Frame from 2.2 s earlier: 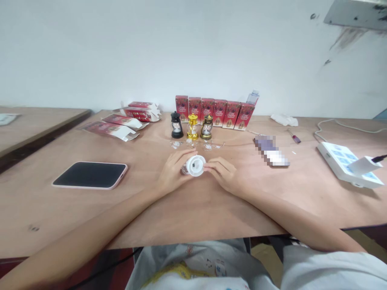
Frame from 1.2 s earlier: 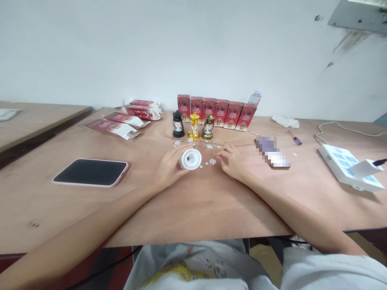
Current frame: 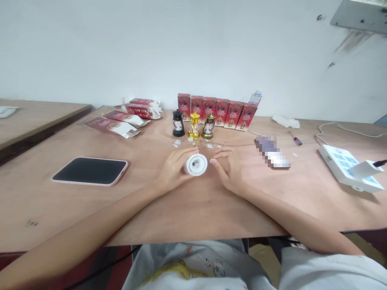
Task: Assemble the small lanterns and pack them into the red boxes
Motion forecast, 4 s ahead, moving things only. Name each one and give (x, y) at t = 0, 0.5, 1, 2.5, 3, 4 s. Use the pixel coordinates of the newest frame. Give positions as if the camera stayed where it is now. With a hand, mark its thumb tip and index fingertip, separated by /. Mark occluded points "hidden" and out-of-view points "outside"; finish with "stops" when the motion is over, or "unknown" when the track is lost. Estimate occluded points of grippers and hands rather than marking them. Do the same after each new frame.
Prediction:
white mini lantern: (195, 165) (194, 161) (198, 168) (198, 170) (199, 171) (200, 175)
left hand: (199, 171)/(199, 154) (197, 167)/(197, 150) (202, 173)/(203, 157) (203, 176)/(202, 159) (204, 176)/(203, 159) (203, 178)/(204, 162)
right hand: (212, 162)/(212, 160) (204, 165)/(204, 166) (206, 166)/(204, 166) (205, 177)/(201, 178) (208, 181)/(201, 181) (203, 177)/(205, 166)

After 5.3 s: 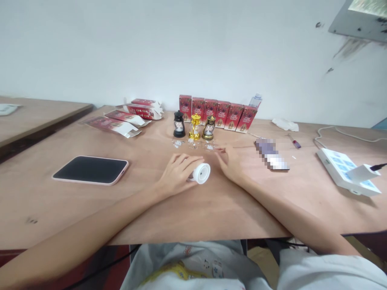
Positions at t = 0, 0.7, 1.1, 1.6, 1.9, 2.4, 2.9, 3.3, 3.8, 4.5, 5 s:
white mini lantern: (200, 173) (198, 169) (197, 167) (199, 171) (200, 174) (201, 176) (198, 171) (186, 155) (186, 153) (186, 156) (188, 156)
left hand: (201, 177)/(204, 162) (198, 173)/(200, 159) (198, 171)/(199, 156) (200, 175)/(202, 160) (202, 177)/(204, 163) (202, 179)/(206, 164) (199, 175)/(202, 159) (190, 156)/(183, 146) (177, 151)/(180, 147) (176, 149)/(182, 147) (178, 150)/(184, 147)
right hand: (217, 154)/(215, 151) (224, 149)/(220, 150) (220, 155)/(217, 157) (213, 181)/(207, 181) (215, 183)/(208, 182) (213, 181)/(206, 180) (215, 156)/(214, 150) (220, 154)/(217, 152) (225, 161)/(219, 160) (220, 154)/(220, 157) (216, 158)/(217, 162)

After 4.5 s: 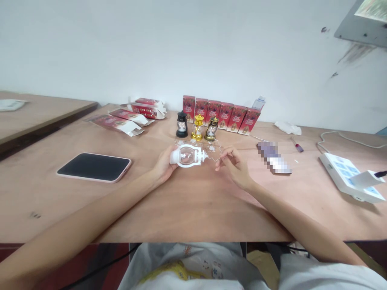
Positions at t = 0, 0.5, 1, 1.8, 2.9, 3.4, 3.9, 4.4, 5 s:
white mini lantern: (189, 156) (190, 157) (190, 157) (191, 157) (193, 160) (195, 165) (196, 163) (202, 165) (196, 155)
left hand: (179, 149)/(184, 147) (180, 150)/(187, 148) (180, 149)/(187, 148) (180, 149)/(187, 147) (182, 150)/(188, 148) (185, 152)/(188, 152) (186, 152)/(187, 151) (201, 167)/(192, 159) (194, 156)/(186, 152)
right hand: (223, 156)/(222, 158) (219, 159)/(220, 163) (218, 158)/(221, 158) (219, 158)/(221, 158) (215, 160)/(217, 159) (216, 164)/(215, 167) (217, 163)/(217, 166) (217, 159)/(218, 161) (222, 153)/(223, 152)

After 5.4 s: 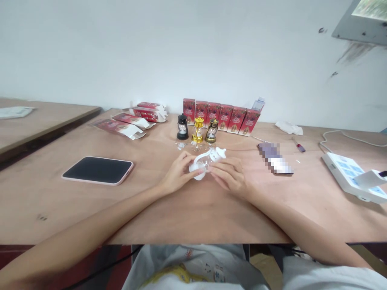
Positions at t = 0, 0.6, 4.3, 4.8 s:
white mini lantern: (204, 164) (228, 149) (232, 148) (232, 148)
red cardboard lantern box: (120, 129) (120, 129) (193, 158) (191, 159)
left hand: (202, 171)/(202, 162) (167, 145)/(170, 135) unknown
right hand: (212, 176)/(209, 170) (224, 152)/(229, 145) (209, 176)/(208, 173) (210, 176)/(209, 174)

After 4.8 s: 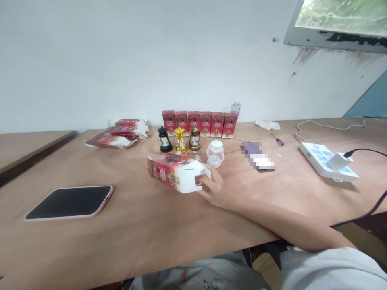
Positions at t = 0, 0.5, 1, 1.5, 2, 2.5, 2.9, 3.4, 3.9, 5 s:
white mini lantern: (215, 153) (215, 153) (215, 153) (215, 153) (215, 153) (215, 153) (215, 153) (215, 153) (215, 153) (165, 160)
red cardboard lantern box: (177, 172) (173, 179) (171, 179) (165, 179) (164, 185) (163, 187) (164, 189) (165, 188) (176, 165) (176, 193)
right hand: (195, 186)/(194, 184) (196, 190)/(195, 191) (198, 188)/(192, 191) (194, 189)/(189, 179) (205, 179)/(194, 182) (196, 197)/(192, 192) (191, 198)/(194, 189) (187, 199)/(190, 179) (184, 205)/(175, 195) (170, 147)/(177, 119)

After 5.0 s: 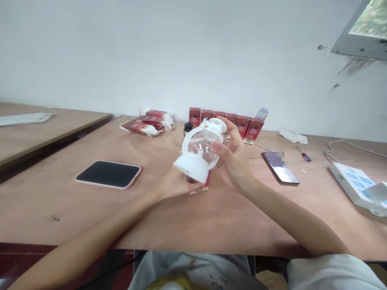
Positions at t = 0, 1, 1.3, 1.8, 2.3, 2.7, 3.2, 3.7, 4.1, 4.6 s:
white mini lantern: (201, 150) (204, 164) (206, 168) hidden hidden hidden hidden hidden hidden hidden
red cardboard lantern box: (200, 184) (204, 170) (206, 172) (204, 177) (203, 175) (210, 91) (193, 114) stops
bronze mini lantern: (217, 137) (217, 137) (217, 137) (217, 137) (217, 137) (217, 137) (217, 137) (217, 137) (219, 135) (185, 158)
left hand: (205, 179)/(201, 149) (202, 182)/(187, 145) (203, 187)/(198, 155) (203, 187)/(201, 162) (205, 198)/(206, 164) (204, 196)/(206, 173) (205, 197)/(205, 174) (204, 197)/(206, 173) (204, 192)/(204, 168) (197, 165)/(192, 155)
right hand: (213, 138)/(217, 114) (212, 158)/(198, 161) (220, 148)/(204, 144) (204, 173)/(186, 155) (205, 175)/(190, 157) (210, 103)/(216, 73) (193, 119)/(192, 108) (206, 128)/(204, 119) (223, 130)/(225, 129) (196, 160)/(193, 159)

